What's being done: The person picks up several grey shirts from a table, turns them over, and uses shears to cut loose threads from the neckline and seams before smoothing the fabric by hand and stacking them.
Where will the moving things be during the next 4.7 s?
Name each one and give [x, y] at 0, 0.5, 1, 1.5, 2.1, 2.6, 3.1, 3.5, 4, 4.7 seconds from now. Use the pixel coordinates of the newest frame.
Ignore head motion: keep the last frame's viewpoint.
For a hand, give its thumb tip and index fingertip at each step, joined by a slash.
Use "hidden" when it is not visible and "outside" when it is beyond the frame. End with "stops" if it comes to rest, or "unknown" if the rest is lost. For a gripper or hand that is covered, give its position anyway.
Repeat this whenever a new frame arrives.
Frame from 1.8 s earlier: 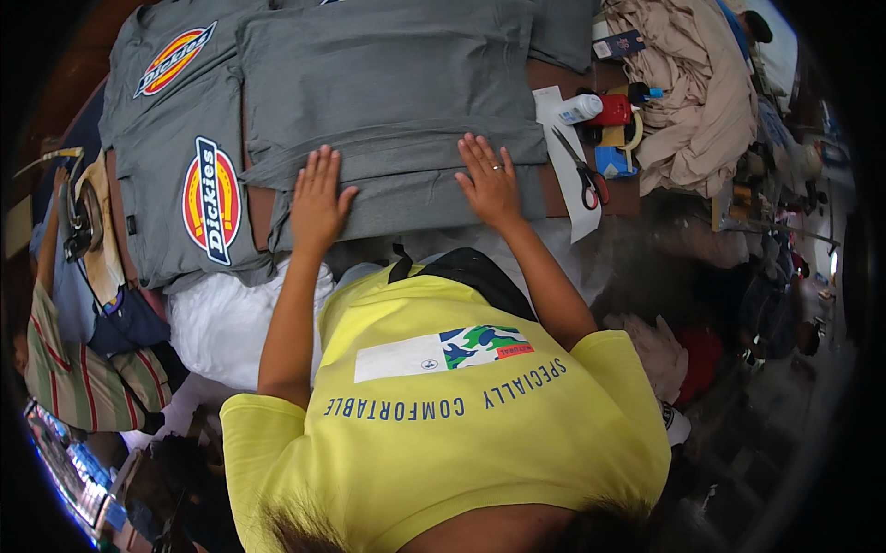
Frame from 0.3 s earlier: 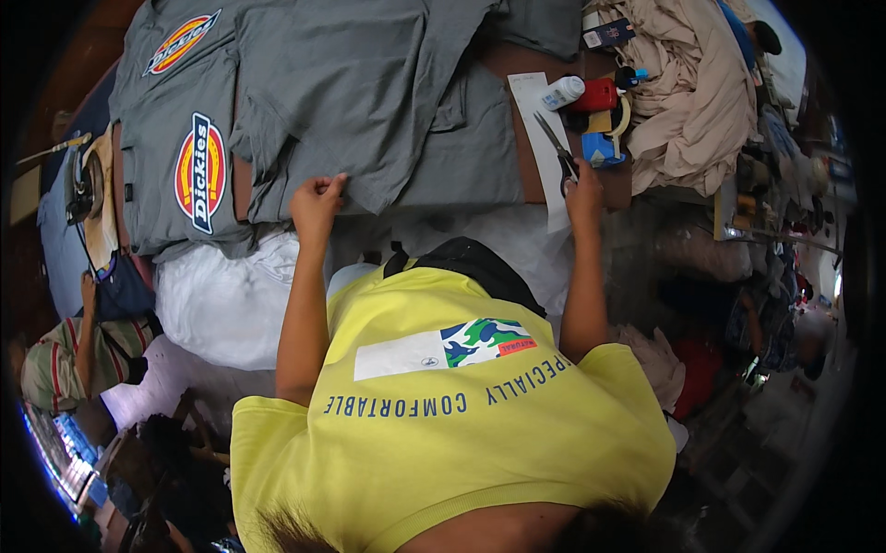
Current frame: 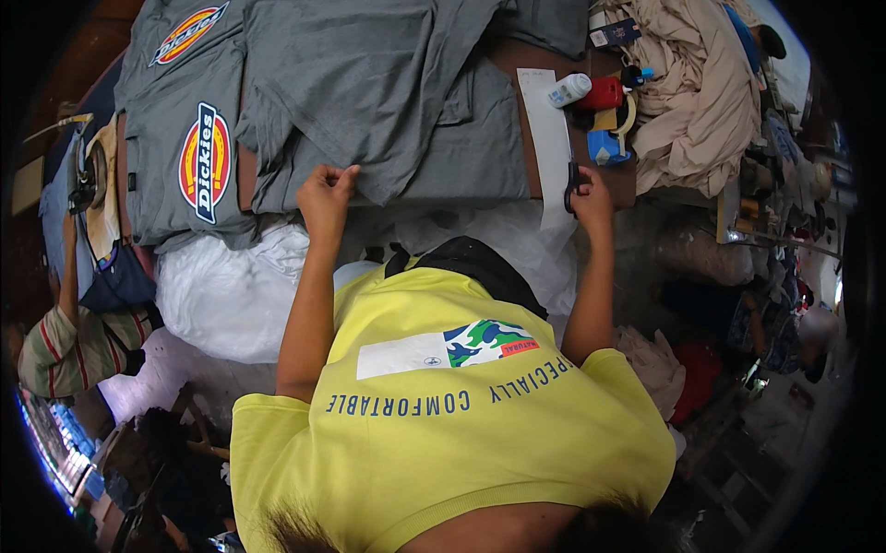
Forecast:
scissors with black and red handles: [572, 180] [473, 209] [441, 203] [433, 203] [429, 196] [436, 200] [425, 190] [425, 189] [426, 188] [411, 175]
left hand: [355, 167]/[343, 180] [397, 197]/[383, 191] [395, 192]/[392, 176] [398, 191]/[393, 182] [394, 188]/[390, 175] [385, 181]/[376, 177] [392, 179]/[382, 176] [383, 173]/[376, 166] [384, 172]/[374, 170] [376, 166]/[366, 157]
right hand: [569, 193]/[579, 170] [468, 224]/[469, 191] [442, 242]/[455, 194] [443, 242]/[448, 198] [434, 240]/[444, 189] [443, 231]/[448, 193] [430, 230]/[443, 189] [427, 230]/[443, 185] [427, 225]/[442, 187] [414, 216]/[429, 177]

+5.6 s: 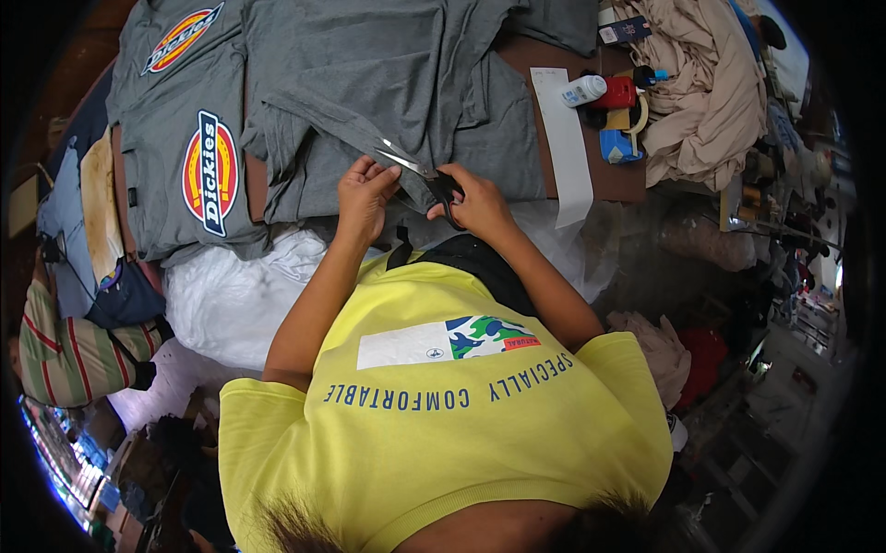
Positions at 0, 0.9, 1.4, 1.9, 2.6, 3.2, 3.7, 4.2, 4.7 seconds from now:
scissors with black and red handles: [426, 173] [420, 169] [423, 176] [419, 164] [405, 156] [403, 152] [405, 154] [390, 144] [383, 137]
left hand: [397, 167]/[384, 158] [377, 163]/[376, 156] [381, 161]/[377, 156] [371, 153]/[366, 144] [363, 150]/[358, 138] [358, 143]/[352, 130] [356, 142]/[352, 133] [348, 137]/[342, 122] [353, 140]/[346, 126]
right hand: [430, 214]/[444, 172] [423, 212]/[440, 164] [431, 208]/[438, 172] [415, 208]/[433, 161] [407, 198]/[423, 146] [405, 196]/[422, 144] [412, 188]/[423, 152] [393, 185]/[406, 136] [391, 179]/[403, 131]

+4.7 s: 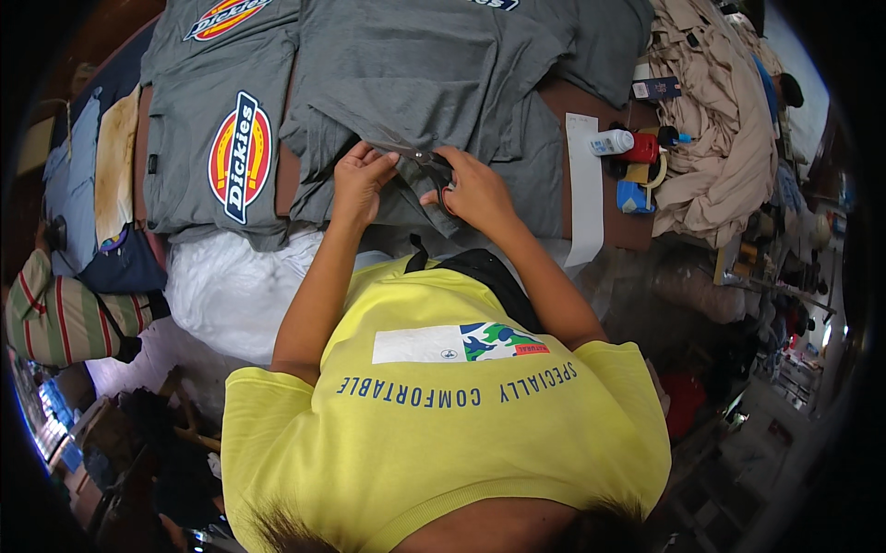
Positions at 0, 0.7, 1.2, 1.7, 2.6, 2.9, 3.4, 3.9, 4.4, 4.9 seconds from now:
scissors with black and red handles: [424, 158] [429, 157] [419, 158] [422, 158] [418, 153] [418, 154] [405, 147] [399, 142] [458, 152] [464, 169]
left hand: [394, 154]/[389, 139] [380, 140]/[371, 133] [374, 145]/[363, 132] [377, 149]/[365, 136] [367, 139]/[359, 132] [369, 143]/[361, 130] [373, 147]/[366, 133] [379, 151]/[369, 133] [391, 152]/[379, 132] [394, 152]/[389, 144]
right hand: [425, 199]/[443, 155] [432, 195]/[448, 157] [417, 202]/[437, 154] [421, 201]/[440, 156] [418, 193]/[437, 149] [424, 191]/[436, 153] [411, 189]/[426, 142] [404, 184]/[421, 134] [455, 187]/[469, 153] [459, 206]/[475, 160]

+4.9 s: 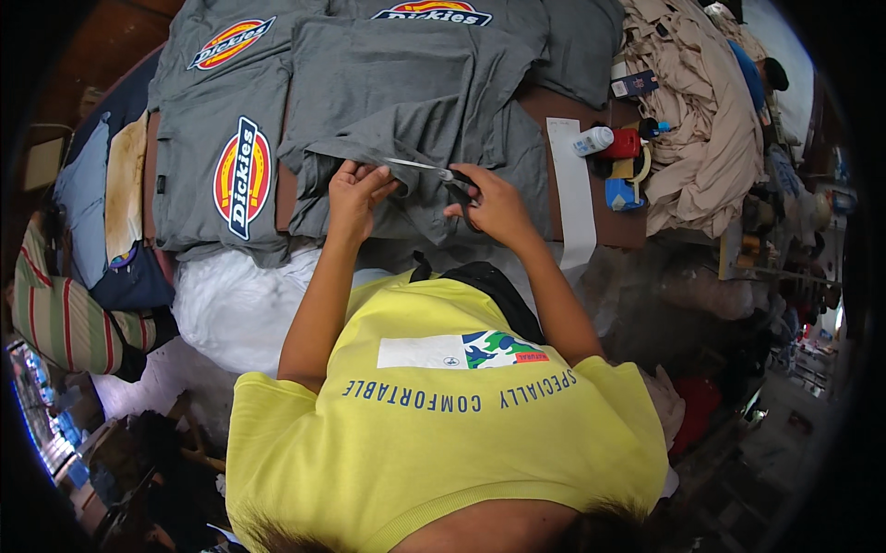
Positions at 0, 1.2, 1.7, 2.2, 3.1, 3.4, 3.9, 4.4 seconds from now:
scissors with black and red handles: [446, 174] [406, 159] [400, 156] [545, 184] [589, 209] stops
grey sleeveless Dickies shirt: [404, 100] [399, 88] [400, 89] [404, 97] [449, 136] [441, 167] [383, 214] [418, 195]
left hand: [382, 165]/[378, 158] [360, 153]/[364, 155] [365, 158]/[368, 159] [370, 162]/[374, 160] [460, 182]/[448, 143] [436, 210]/[421, 163] [355, 192]/[328, 138] [393, 264]/[421, 273]
right hand: [446, 212]/[459, 168] [417, 198]/[420, 153] [414, 190]/[414, 150] [544, 203]/[550, 172] [491, 159]/[495, 149] [468, 193]/[469, 178] [466, 191]/[463, 171] [457, 211]/[449, 198]

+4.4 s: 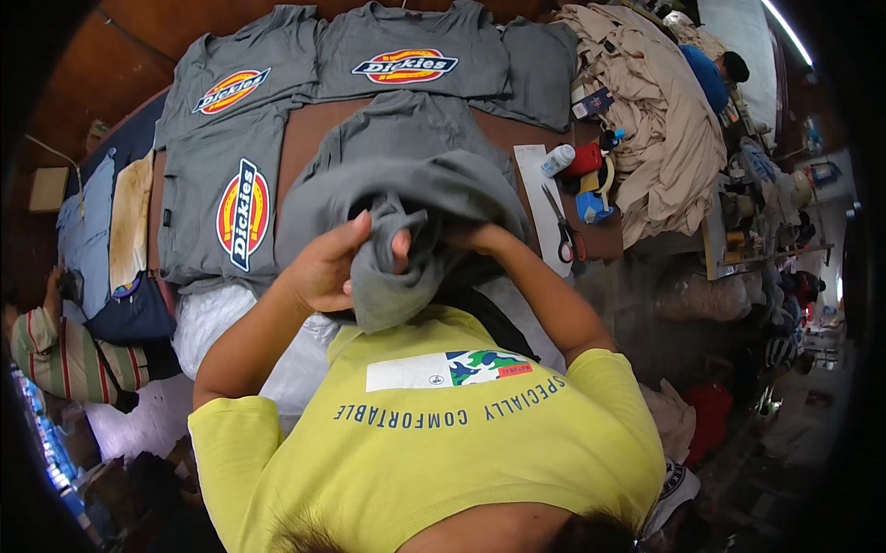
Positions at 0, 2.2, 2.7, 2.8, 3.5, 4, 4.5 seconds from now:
grey sleeveless Dickies shirt: [401, 221] [416, 11] [381, 86] [383, 97] [400, 170] [401, 180] [401, 180]
right hand: [437, 235]/[431, 226] [743, 48]/[726, 17] outside unknown

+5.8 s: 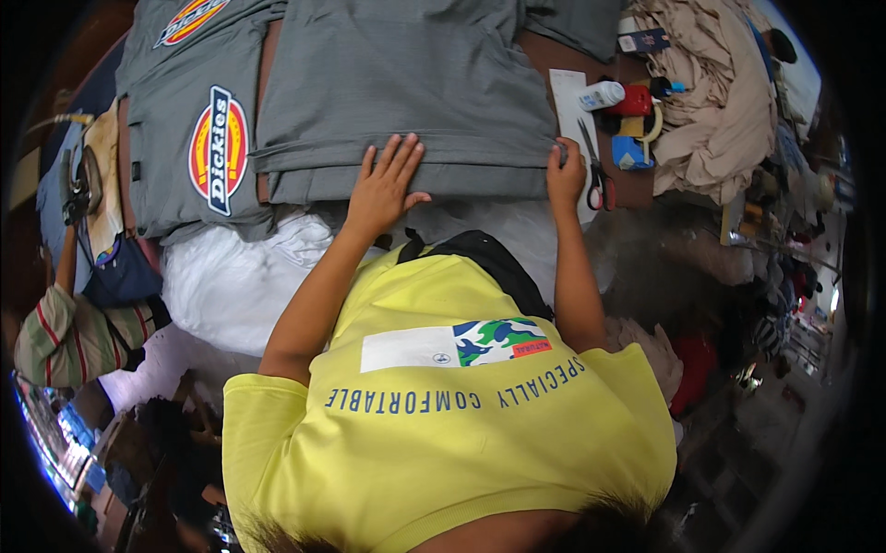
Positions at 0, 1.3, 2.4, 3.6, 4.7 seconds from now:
grey sleeveless Dickies shirt: [404, 76] [420, 98] [421, 150] [429, 227] [472, 223]
left hand: [432, 194]/[424, 145] [282, 240]/[281, 228] [316, 163]/[302, 160] [320, 242]/[337, 231] [333, 222]/[344, 204]
right hand: [556, 148]/[561, 141] [551, 222]/[551, 217] [512, 168]/[516, 159] [527, 251]/[522, 242] [626, 188]/[600, 167]

